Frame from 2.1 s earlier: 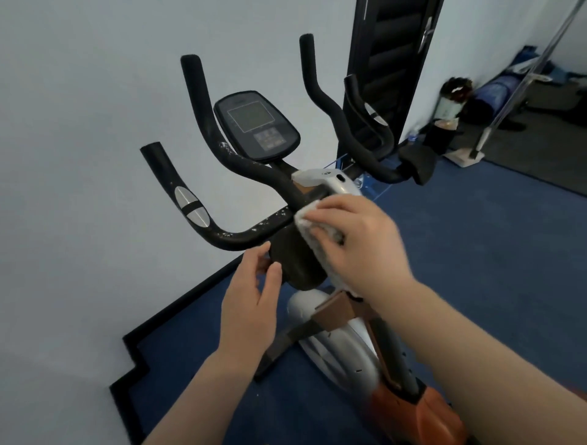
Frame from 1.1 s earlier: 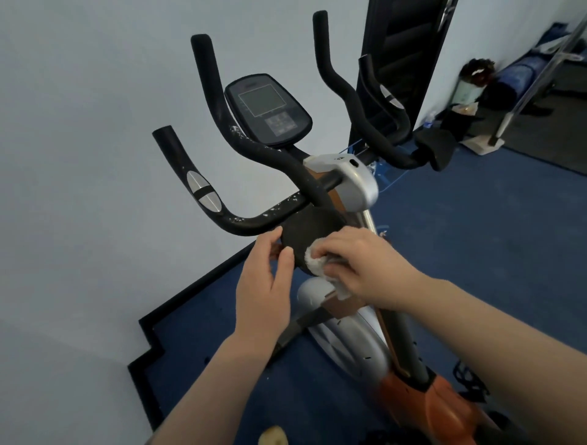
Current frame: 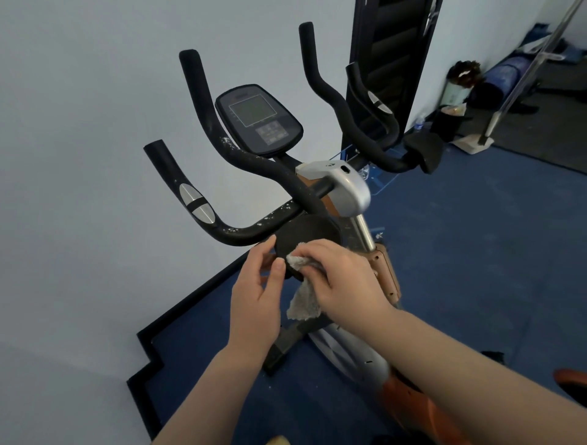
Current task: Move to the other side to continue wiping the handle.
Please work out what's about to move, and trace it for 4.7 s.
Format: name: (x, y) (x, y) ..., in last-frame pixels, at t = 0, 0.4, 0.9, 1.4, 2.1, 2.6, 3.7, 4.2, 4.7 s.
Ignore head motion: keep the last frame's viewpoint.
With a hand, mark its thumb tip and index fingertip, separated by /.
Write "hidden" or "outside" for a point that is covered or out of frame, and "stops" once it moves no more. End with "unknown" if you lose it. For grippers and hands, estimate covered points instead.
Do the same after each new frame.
light grey rag: (304, 290) (314, 206) (343, 313) (295, 230) (351, 229) (333, 206) (309, 183) (311, 191) (315, 192)
left hand: (281, 262)/(281, 239) (295, 242)/(291, 225) (292, 245)/(293, 224) (280, 237)/(290, 218) (289, 235)/(296, 216) (306, 204)/(303, 201) (303, 203)/(295, 201) stops
right hand: (303, 263)/(292, 255) (327, 217)/(314, 207) (346, 289)/(339, 286) (299, 239)/(293, 228) (334, 190)/(326, 182) (322, 212)/(318, 200) (308, 189)/(296, 188) (303, 197)/(298, 189) (307, 207)/(301, 183)

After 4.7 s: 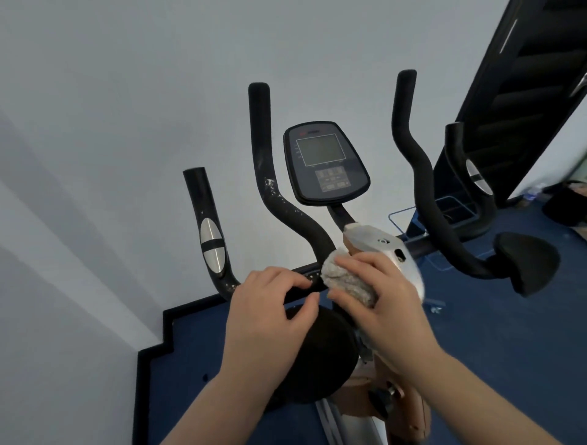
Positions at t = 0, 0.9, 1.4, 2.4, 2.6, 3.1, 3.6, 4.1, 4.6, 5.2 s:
light grey rag: (347, 279) (318, 220) (314, 210) (269, 185) (275, 165) (283, 162) (273, 110) (307, 131) (276, 185) (252, 174)
left hand: (319, 295)/(315, 287) (219, 190)/(213, 163) (216, 188)/(210, 164) (210, 181)/(213, 161) (206, 173)/(213, 156) (218, 166)/(226, 161) (218, 169)/(226, 163) (217, 167)/(226, 165) (220, 166)/(227, 169) (218, 166)/(224, 163)
right hand: (330, 294)/(333, 261) (299, 196)/(299, 187) (292, 186)/(292, 174) (256, 190)/(254, 184) (265, 145)/(267, 138) (282, 135)/(287, 127) (252, 85)/(243, 80) (300, 93)/(300, 84) (271, 156)/(272, 152) (255, 174)/(245, 176)

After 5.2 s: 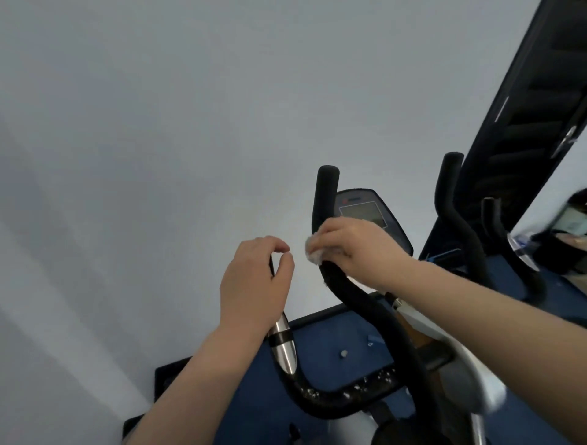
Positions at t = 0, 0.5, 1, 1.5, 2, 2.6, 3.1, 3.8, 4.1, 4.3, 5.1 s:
light grey rag: (316, 254) (341, 254) (355, 286) (368, 265) (389, 306) outside (476, 437) (449, 410) (412, 316) (350, 281) (329, 290)
left hand: (288, 250)/(292, 245) (291, 251)/(292, 242) (291, 251)/(292, 244) (291, 252)/(292, 245) (394, 360)/(408, 351) (415, 425)/(426, 420) (416, 422)/(422, 426) (415, 422)/(420, 427) (421, 418)/(421, 418) (317, 328)/(320, 309) (294, 301)/(279, 264)
right hand: (319, 254)/(309, 256) (340, 221)/(342, 242) (326, 243)/(344, 269) (364, 253)/(356, 252) (395, 316)/(378, 304) outside (492, 444)/(458, 424) (437, 368)/(415, 348) (406, 301)/(392, 279) (340, 262)/(329, 246) (341, 301)/(331, 307)

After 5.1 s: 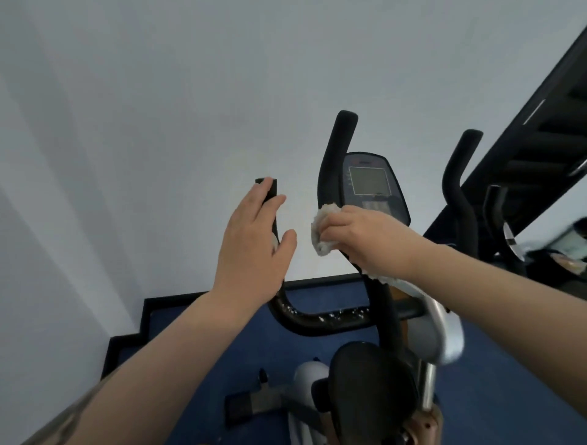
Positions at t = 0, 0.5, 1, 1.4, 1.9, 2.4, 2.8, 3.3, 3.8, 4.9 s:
light grey rag: (324, 231) (358, 277) (367, 297) (358, 310) (343, 314) (320, 313) (281, 295) (259, 239) (287, 233) (271, 253)
left hand: (290, 229)/(283, 194) (324, 278)/(319, 244) (359, 385)/(369, 349) (358, 403)/(352, 351) (331, 361)/(336, 342) (263, 203)/(269, 174) (252, 197)/(267, 177) (250, 180)/(272, 177) (242, 185)/(265, 175) (269, 188)/(283, 179)
right hand: (333, 243)/(323, 247) (377, 290)/(357, 289) (366, 300)/(352, 291) (358, 333)/(351, 322) (332, 328)/(326, 312) (303, 318)/(315, 301) (271, 273)/(284, 291) (255, 229)/(258, 230) (283, 222)/(280, 233) (279, 236)/(275, 252)

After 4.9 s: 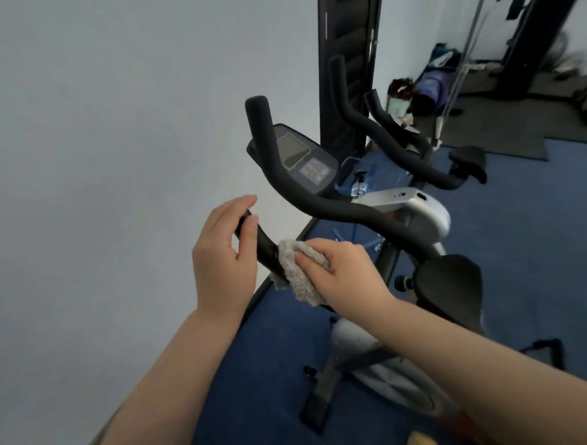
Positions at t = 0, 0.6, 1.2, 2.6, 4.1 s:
light grey rag: (299, 270) (297, 265) (376, 237) (368, 230) (260, 283)
left hand: (247, 218)/(251, 199) (257, 233)/(263, 207) (320, 270)/(334, 266) (337, 272)/(348, 274) (221, 233)/(231, 209)
right hand: (295, 249)/(298, 265) (286, 270)/(300, 270) (397, 228)/(378, 229) (379, 260)/(359, 245) (257, 235)/(257, 243)

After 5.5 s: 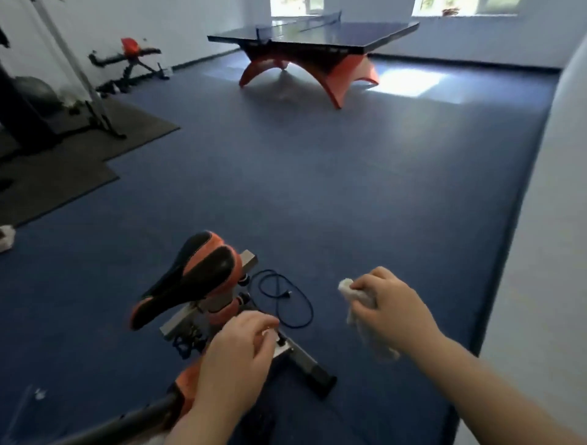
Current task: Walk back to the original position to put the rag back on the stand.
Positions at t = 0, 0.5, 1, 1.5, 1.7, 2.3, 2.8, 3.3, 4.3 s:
light grey rag: (361, 314) (372, 243) (379, 161) (307, 114) (283, 101) (206, 96) (120, 119) (34, 147) outside
left hand: (273, 329)/(283, 322) (328, 225)/(335, 224) (342, 159)/(347, 156) (280, 127)/(283, 124) (256, 108)/(259, 106) (188, 107)/(186, 105) (103, 136)/(99, 136) (10, 161)/(6, 162) outside
right hand: (352, 296)/(350, 291) (367, 229)/(368, 228) (374, 157)/(372, 157) (301, 110)/(300, 112) (278, 98)/(277, 99) (195, 93)/(194, 95) (106, 116)/(109, 121) (17, 146)/(21, 151) outside

